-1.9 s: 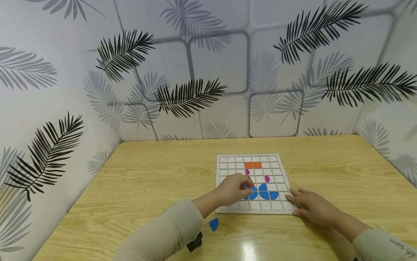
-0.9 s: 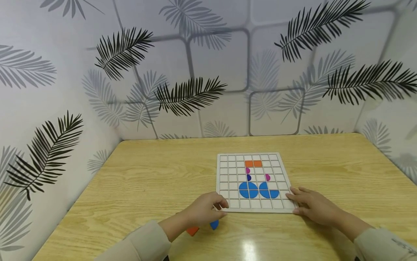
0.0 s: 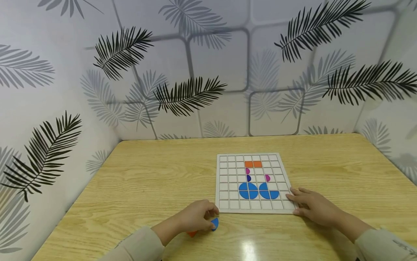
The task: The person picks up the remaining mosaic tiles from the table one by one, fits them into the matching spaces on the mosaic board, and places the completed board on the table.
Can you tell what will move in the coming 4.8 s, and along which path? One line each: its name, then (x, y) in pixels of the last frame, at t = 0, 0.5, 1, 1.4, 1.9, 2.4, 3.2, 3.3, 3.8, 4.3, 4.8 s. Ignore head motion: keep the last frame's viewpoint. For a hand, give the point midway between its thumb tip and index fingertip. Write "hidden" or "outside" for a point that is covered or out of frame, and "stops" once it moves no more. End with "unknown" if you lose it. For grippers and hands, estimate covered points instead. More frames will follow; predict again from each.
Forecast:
blue quarter-circle tile: (215, 223) (214, 224) (214, 225) (213, 225) (214, 224) (219, 220) (245, 200) (248, 198) (258, 187) (264, 186) (269, 184)
left hand: (218, 214) (217, 218) (216, 219) (216, 218) (216, 217) (221, 208) (245, 192) (247, 190) (255, 180) (260, 179) (265, 177)

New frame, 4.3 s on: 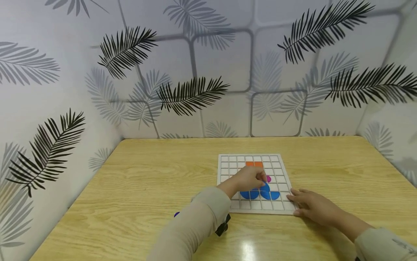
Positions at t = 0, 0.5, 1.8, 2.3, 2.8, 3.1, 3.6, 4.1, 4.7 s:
blue quarter-circle tile: (265, 187) (271, 185) (275, 187) stops
left hand: (262, 180) (266, 178) (269, 182) (270, 181) (270, 179) (269, 180) (260, 183) (246, 190) (217, 194)

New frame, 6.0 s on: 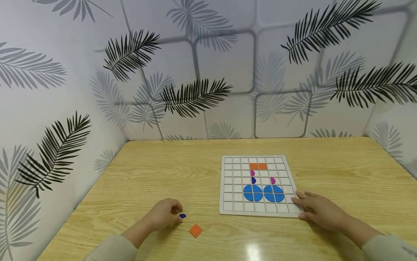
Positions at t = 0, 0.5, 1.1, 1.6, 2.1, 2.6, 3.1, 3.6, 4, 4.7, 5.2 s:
dark blue semicircle tile: (182, 216) (183, 216) (192, 211) (209, 207) (228, 200) (246, 187) (259, 175) (272, 175) (270, 171) (272, 174) (272, 176)
left hand: (186, 209) (185, 210) (194, 205) (209, 200) (226, 194) (244, 180) (256, 170) (268, 168) (267, 165) (269, 168) (271, 170)

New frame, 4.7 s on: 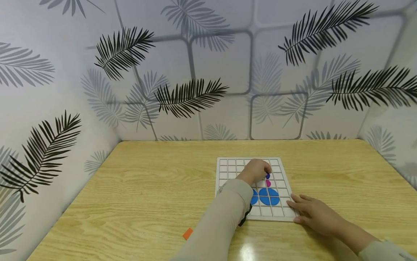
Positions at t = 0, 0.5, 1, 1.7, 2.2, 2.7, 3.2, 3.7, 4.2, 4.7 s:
left hand: (265, 170) (266, 172) (267, 169) (256, 165) (243, 172) (231, 184) (213, 199) (197, 215) (193, 225) (190, 227)

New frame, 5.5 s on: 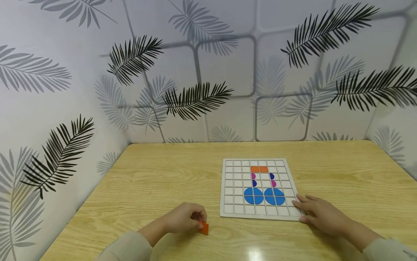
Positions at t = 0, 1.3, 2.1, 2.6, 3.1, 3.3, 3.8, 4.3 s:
orange square tile: (204, 228) (256, 179) (271, 168) (272, 168) stops
left hand: (206, 217) (252, 173) (267, 163) (268, 163) (267, 163) (267, 163) (266, 167) (268, 167)

